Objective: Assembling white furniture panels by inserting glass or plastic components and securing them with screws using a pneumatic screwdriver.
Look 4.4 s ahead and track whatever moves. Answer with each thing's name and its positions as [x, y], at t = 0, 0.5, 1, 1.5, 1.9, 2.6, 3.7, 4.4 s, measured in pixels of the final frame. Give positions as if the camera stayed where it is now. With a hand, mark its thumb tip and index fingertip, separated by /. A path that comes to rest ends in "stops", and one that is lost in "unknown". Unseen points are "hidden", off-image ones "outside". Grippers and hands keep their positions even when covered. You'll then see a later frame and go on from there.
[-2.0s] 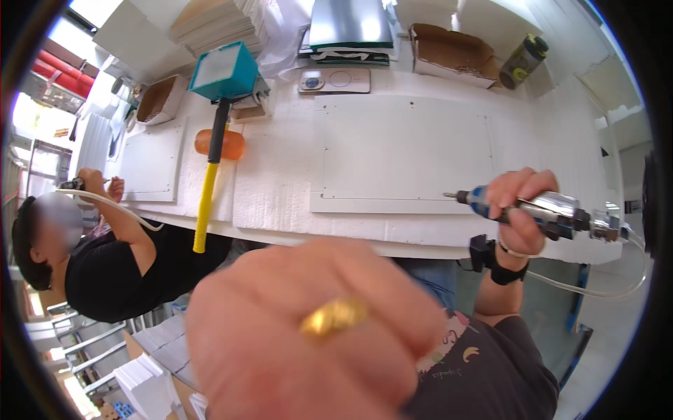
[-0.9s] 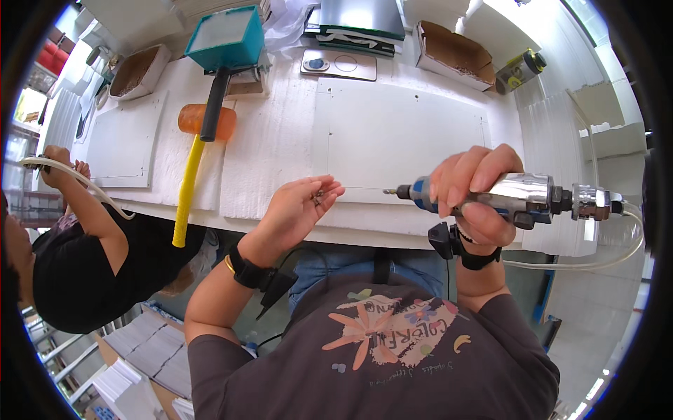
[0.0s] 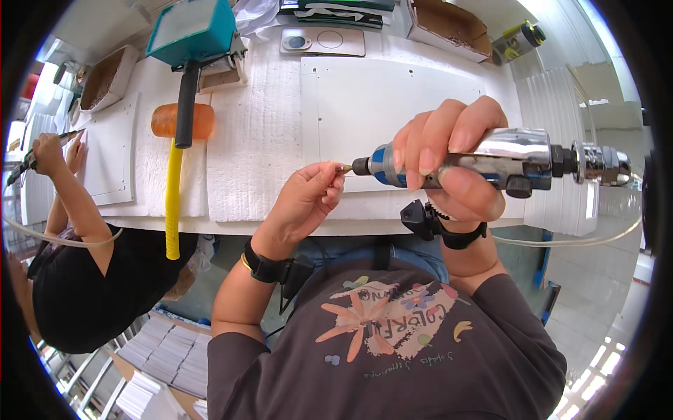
silver and blue pneumatic screwdriver: [478, 161] [461, 149] [450, 136] [412, 41] [357, 11] [338, 11] [366, 21] [375, 21]
handful of small screws: hidden hidden hidden hidden [298, 138] [282, 113] stops
left hand: [328, 162]/[342, 172] [323, 155]/[335, 175] [320, 153]/[333, 174] [312, 123]/[326, 126] [303, 119]/[315, 111] [284, 93]/[296, 84] [283, 82]/[298, 94] [283, 84]/[303, 87]
right hand: [453, 181]/[466, 142] [440, 161]/[446, 125] [426, 146]/[427, 111] [373, 50]/[370, 32] [327, 19]/[324, 11] [306, 25]/[305, 20] [326, 29]/[321, 18] [357, 18]/[349, 7]

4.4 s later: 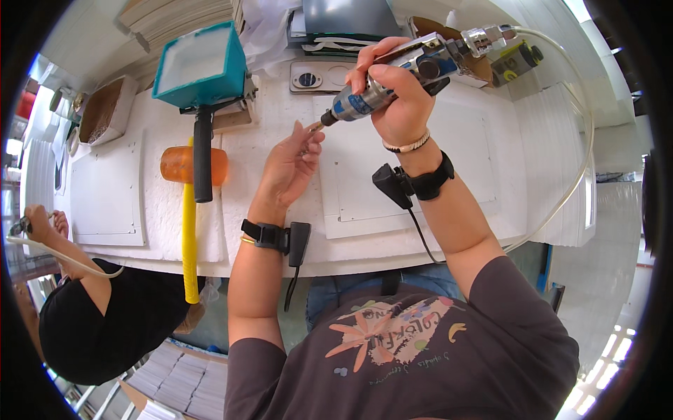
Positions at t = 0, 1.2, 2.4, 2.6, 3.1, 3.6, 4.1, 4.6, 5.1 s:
silver and blue pneumatic screwdriver: [402, 73] [373, 51] [465, 198] [454, 215] [404, 194] [376, 187] [401, 186] [453, 250] [443, 265]
handful of small screws: [302, 153] [302, 159] [327, 229] [327, 255] [322, 256] [317, 256] [313, 257] [326, 249] [329, 244]
left hand: [297, 126]/[317, 128] [297, 129]/[313, 135] [323, 199]/[337, 209] [326, 223]/[345, 230] [341, 259]/[351, 244] [331, 251]/[343, 245] [310, 232]/[322, 223] [312, 222]/[326, 213] [314, 220]/[333, 207]
right hand: [384, 70]/[375, 56] [343, 61]/[341, 55] [429, 207]/[431, 174] [425, 226]/[425, 198] [370, 209]/[368, 187] [338, 206]/[336, 190] [363, 203]/[360, 181] [409, 265]/[415, 235] [403, 272]/[414, 246]

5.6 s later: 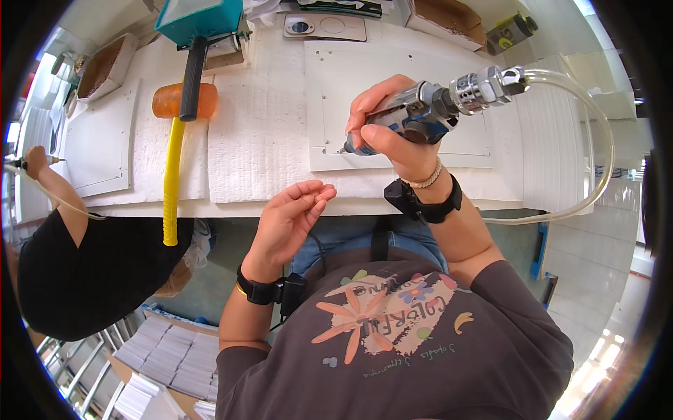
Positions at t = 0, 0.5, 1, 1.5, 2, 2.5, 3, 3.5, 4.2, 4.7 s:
silver and blue pneumatic screwdriver: [408, 115] [393, 122] [385, 96] [512, 148] [526, 153] [515, 146] [488, 135] [488, 123] [545, 143] [523, 91]
left hand: [310, 193]/[320, 183] [298, 184]/[311, 177] [306, 179]/[315, 176] [350, 155]/[362, 158] [393, 157]/[403, 169] [395, 170]/[402, 170] [384, 167]/[392, 186] [379, 142]/[385, 150] [403, 121]/[412, 135] [398, 105]/[407, 117]
right hand: [367, 132]/[366, 107] [349, 139]/[348, 121] [347, 111]/[346, 96] [487, 156]/[491, 123] [511, 155]/[514, 131] [490, 141]/[495, 128] [458, 136]/[463, 122] [462, 125]/[465, 112] [527, 145]/[534, 122] [505, 87]/[506, 69]

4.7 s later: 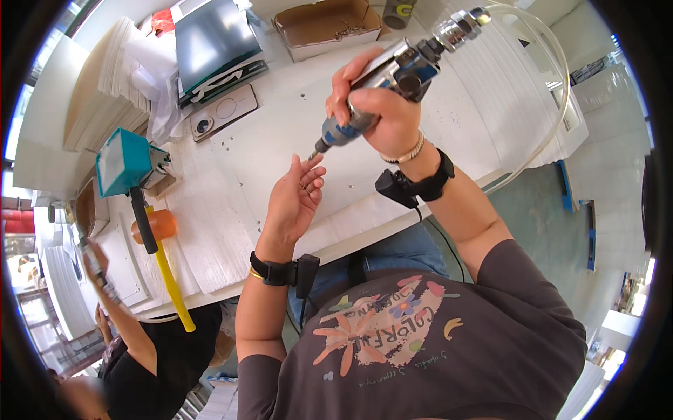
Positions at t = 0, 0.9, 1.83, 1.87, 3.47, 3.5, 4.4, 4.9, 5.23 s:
silver and blue pneumatic screwdriver: [387, 84] [310, 41] [399, 77] [406, 81] [479, 129] [478, 128] [507, 136] [511, 144] [506, 145]
left hand: [299, 160]/[317, 164] [316, 203]/[328, 194] [303, 148]/[317, 155] [304, 147]/[318, 155] [389, 195]/[398, 194] [391, 194]/[399, 196] [387, 152]/[396, 161] [392, 152]/[401, 169] [390, 148]/[407, 169]
right hand: [359, 97]/[350, 75] [289, 55]/[286, 50] [379, 83]/[371, 58] [395, 93]/[384, 64] [452, 129]/[457, 119] [451, 129]/[455, 118] [489, 141]/[490, 116] [495, 148]/[495, 125] [491, 146]/[493, 125]

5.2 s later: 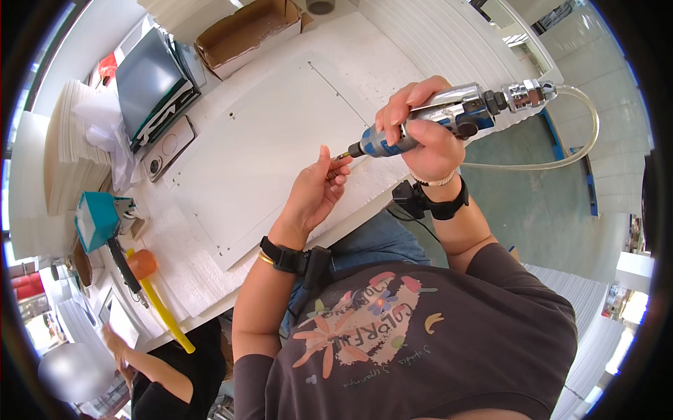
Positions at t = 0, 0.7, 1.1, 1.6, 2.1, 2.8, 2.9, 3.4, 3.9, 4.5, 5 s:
silver and blue pneumatic screwdriver: [436, 120] [418, 85] [397, 81] [397, 71] [381, 56] [356, 35] [339, 23] [315, 9] [304, 4] [358, 33] [382, 40]
left hand: [323, 148]/[347, 164] [341, 176]/[354, 173] [334, 169]/[349, 181] [326, 161]/[338, 163] [311, 148]/[326, 156] [293, 148]/[316, 148] [295, 159]/[312, 156] [279, 192]/[290, 190] [239, 75]/[245, 75] [276, 40]/[270, 38] [275, 33]/[271, 35]
right hand: [416, 126]/[414, 100] [389, 91]/[388, 80] [369, 95]/[370, 82] [372, 83]/[369, 69] unknown

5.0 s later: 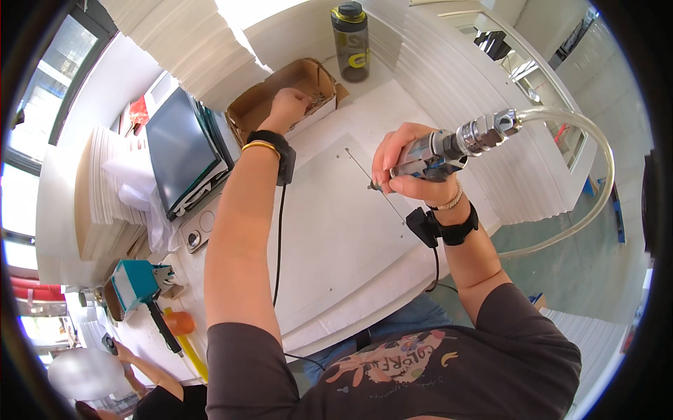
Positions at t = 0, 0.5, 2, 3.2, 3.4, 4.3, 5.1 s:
silver and blue pneumatic screwdriver: [428, 157] [461, 191] [406, 134] [349, 100] [351, 101] [381, 321] [354, 340]
left hand: [311, 102]/[306, 103] [313, 177]/[326, 181] [317, 183]/[337, 191] [355, 243]/[354, 213] [345, 250]/[343, 219] [371, 343]/[367, 312] [341, 358]/[340, 341]
right hand: [393, 186]/[394, 164] [422, 203]/[433, 170] [375, 137]/[371, 124] [332, 115]/[329, 114] [332, 116]/[327, 110] [368, 358]/[336, 316] [369, 265]/[349, 254]

